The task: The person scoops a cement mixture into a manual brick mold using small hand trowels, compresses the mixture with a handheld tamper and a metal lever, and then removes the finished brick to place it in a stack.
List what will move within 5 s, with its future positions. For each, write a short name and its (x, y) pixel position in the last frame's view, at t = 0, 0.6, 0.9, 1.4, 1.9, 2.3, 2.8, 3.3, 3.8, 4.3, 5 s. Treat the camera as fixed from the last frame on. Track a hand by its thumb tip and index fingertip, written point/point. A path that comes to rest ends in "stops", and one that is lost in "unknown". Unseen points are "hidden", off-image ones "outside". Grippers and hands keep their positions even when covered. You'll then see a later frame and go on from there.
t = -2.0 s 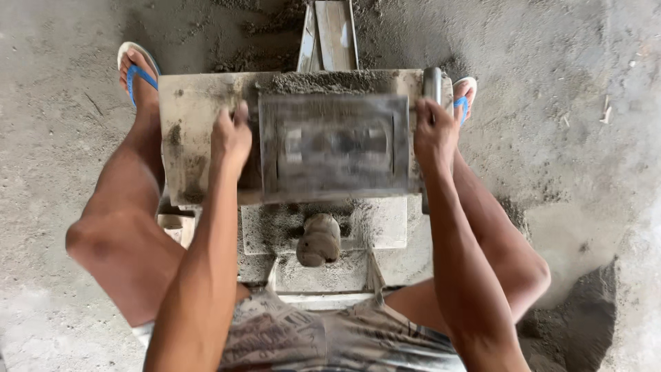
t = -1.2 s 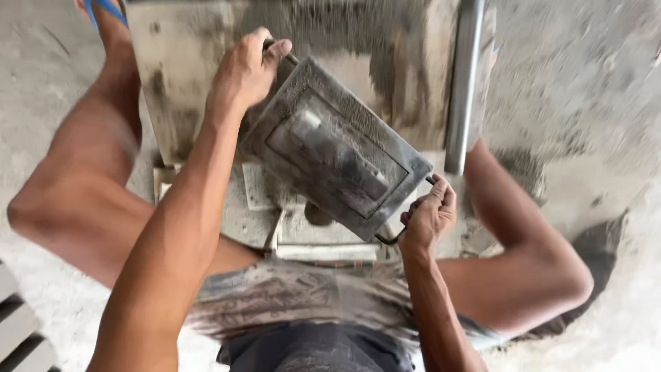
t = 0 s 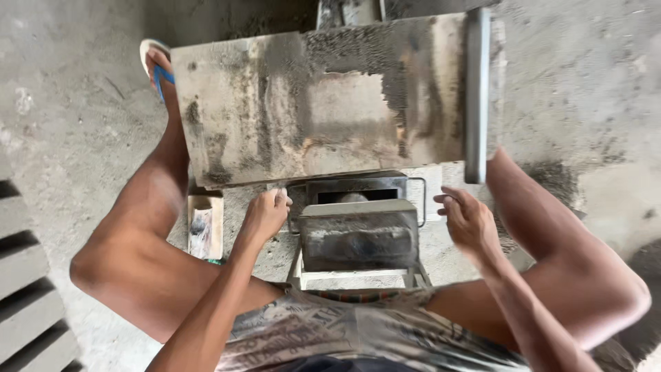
dark metal press plate with handle: (358, 243) (365, 244) (323, 177) (205, 109) (214, 116) stops
fresh gray cement brick: (358, 210) (358, 210) (358, 210) (358, 210) (358, 210) (355, 251) (342, 173) hidden hidden hidden outside
left hand: (288, 206)/(290, 219) (393, 295)/(376, 250) (323, 220)/(293, 189) (204, 93)/(169, 94) (231, 130)/(205, 132) (278, 214)/(302, 222) (229, 141)/(267, 146) unknown
right hand: (444, 211)/(437, 199) (435, 290)/(441, 254) (391, 200)/(377, 182) (246, 129)/(225, 112) (410, 161)/(400, 136) (435, 224)/(403, 222) (426, 124)/(399, 137) unknown

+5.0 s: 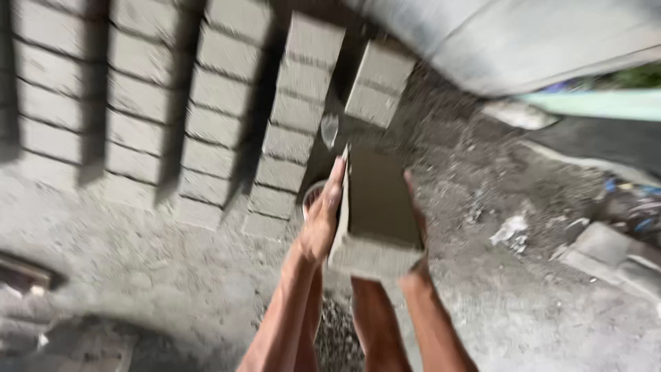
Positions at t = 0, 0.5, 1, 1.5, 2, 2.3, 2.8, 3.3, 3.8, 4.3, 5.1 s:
fresh gray cement brick: (378, 215) (366, 107) (358, 102) (355, 114) (355, 114) (355, 114) hidden hidden hidden hidden hidden
flat dark rectangular base plate: hidden hidden hidden (363, 150) outside outside outside outside outside outside outside
left hand: (335, 193)/(342, 162) (344, 82)/(343, 88) (337, 74)/(342, 83) (331, 128)/(334, 124) outside outside outside outside outside outside outside
right hand: (397, 209)/(394, 177) (392, 111)/(374, 113) (390, 114)/(371, 118) (366, 141)/(353, 140) outside unknown

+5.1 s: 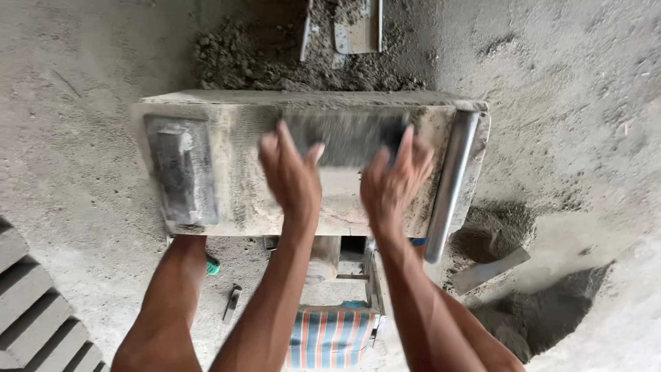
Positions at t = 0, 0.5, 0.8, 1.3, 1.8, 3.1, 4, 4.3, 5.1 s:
rectangular metal brick mold with handles: (349, 251) (349, 251) (349, 251) (330, 240) (331, 256) (345, 178) stops
flat dark rectangular base plate: (346, 139) (336, 186) (336, 188) (336, 188) (336, 188) hidden hidden hidden hidden
flat metal hand trowel: (309, 31) (309, 31) (309, 31) hidden hidden outside outside outside (234, 7)
flat metal hand trowel: (358, 26) (358, 26) (358, 26) (358, 26) (358, 26) (358, 26) (414, 15) (334, 27) (352, 28)
left hand: (323, 152)/(283, 132) (311, 207)/(275, 183) (296, 242)/(268, 238) (272, 246)/(267, 234) (256, 261)/(260, 263) (309, 7)/(299, 7) (153, 12)/(141, 18) (234, 39)/(233, 34) (229, 44)/(221, 30)
right hand: (389, 162)/(406, 137) (373, 214)/(395, 192) (394, 253)/(406, 239) (383, 263)/(389, 242) (394, 265)/(396, 264) outside/(398, 4) (430, 12)/(439, 9) (352, 46)/(357, 41) (357, 45)/(362, 50)

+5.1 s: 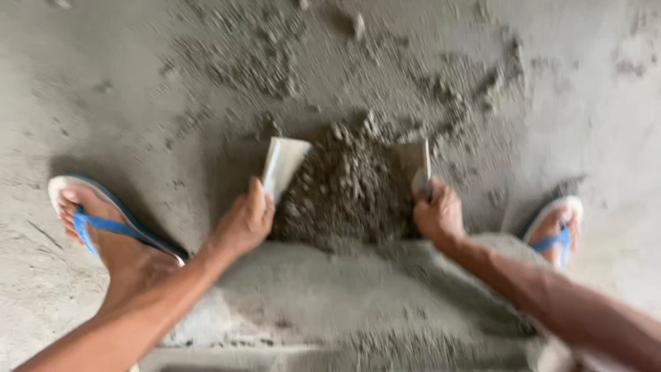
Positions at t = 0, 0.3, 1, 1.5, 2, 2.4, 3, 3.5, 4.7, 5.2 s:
flat metal hand trowel: (281, 174) (306, 155) (404, 325) outside outside outside (220, 78) (311, 44) (269, 177) (329, 151)
flat metal hand trowel: (413, 170) (399, 158) (573, 258) outside outside outside (518, 53) (377, 56) (442, 184) (385, 154)
left hand: (267, 204)/(256, 183) (309, 191)/(296, 174) outside/(379, 341) outside outside outside (240, 119)/(221, 94) (294, 99)/(289, 70) (265, 201)/(245, 214) (327, 186)/(318, 174)
right hand: (423, 197)/(427, 199) (397, 191)/(391, 196) (535, 301)/(505, 281) outside outside outside (503, 110)/(508, 86) (419, 74)/(396, 65) (448, 205)/(456, 199) (384, 196)/(385, 198)

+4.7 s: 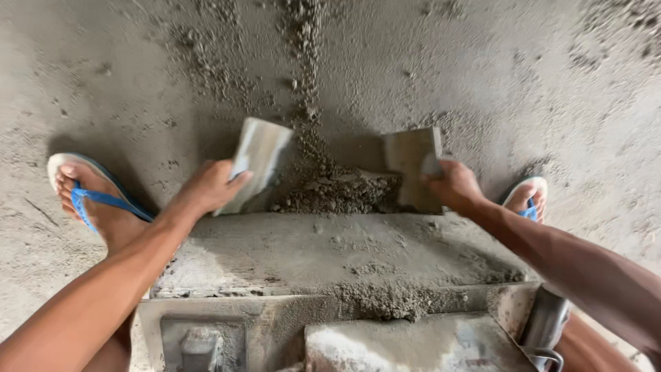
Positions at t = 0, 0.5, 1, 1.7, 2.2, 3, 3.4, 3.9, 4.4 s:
flat metal hand trowel: (254, 165) (309, 147) (319, 153) (339, 153) (333, 237) (294, 185) (282, 233) (296, 244) (346, 253)
flat metal hand trowel: (414, 170) (362, 148) (376, 150) (464, 192) (457, 305) (478, 232) (395, 232) (391, 283) (476, 330)
left hand: (250, 187)/(231, 200) (308, 172)/(300, 163) (324, 189)/(322, 191) outside outside outside outside outside outside
right hand: (421, 191)/(429, 186) (362, 182)/(363, 185) (392, 195)/(393, 197) outside outside outside (453, 357)/(437, 321) outside outside

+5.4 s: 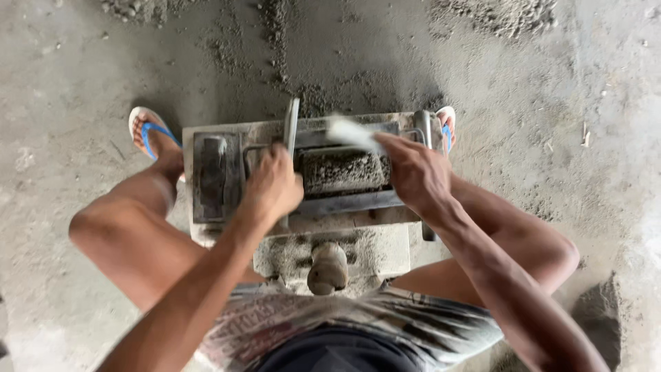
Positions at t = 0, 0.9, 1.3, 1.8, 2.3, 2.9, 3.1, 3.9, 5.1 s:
flat metal hand trowel: (289, 145) (317, 68) (327, 70) stops
flat metal hand trowel: (356, 135) (382, 73) (346, 85) stops
wooden tamper with handle: hidden hidden hidden hidden (138, 299) (53, 273) (64, 192) (365, 146) (327, 164)
silver metal pipe: (426, 165) (426, 165) (426, 165) (426, 165) (426, 165) (426, 165) (426, 165) (437, 163) (367, 209)
left hand: (297, 184)/(285, 166) (315, 47)/(311, 42) (250, 117)/(245, 128) (230, 145)/(226, 150) (153, 250)/(134, 242) (76, 272)/(56, 249) (100, 183)/(82, 150) (390, 172)/(376, 143) (316, 201)/(306, 144)
right hand: (392, 162)/(372, 156) (385, 60)/(391, 63) (426, 102)/(422, 117) (412, 137)/(403, 143) (91, 232)/(100, 231) (17, 217)/(40, 205) (269, 133)/(261, 117) (429, 151)/(440, 155) (361, 174)/(352, 197)

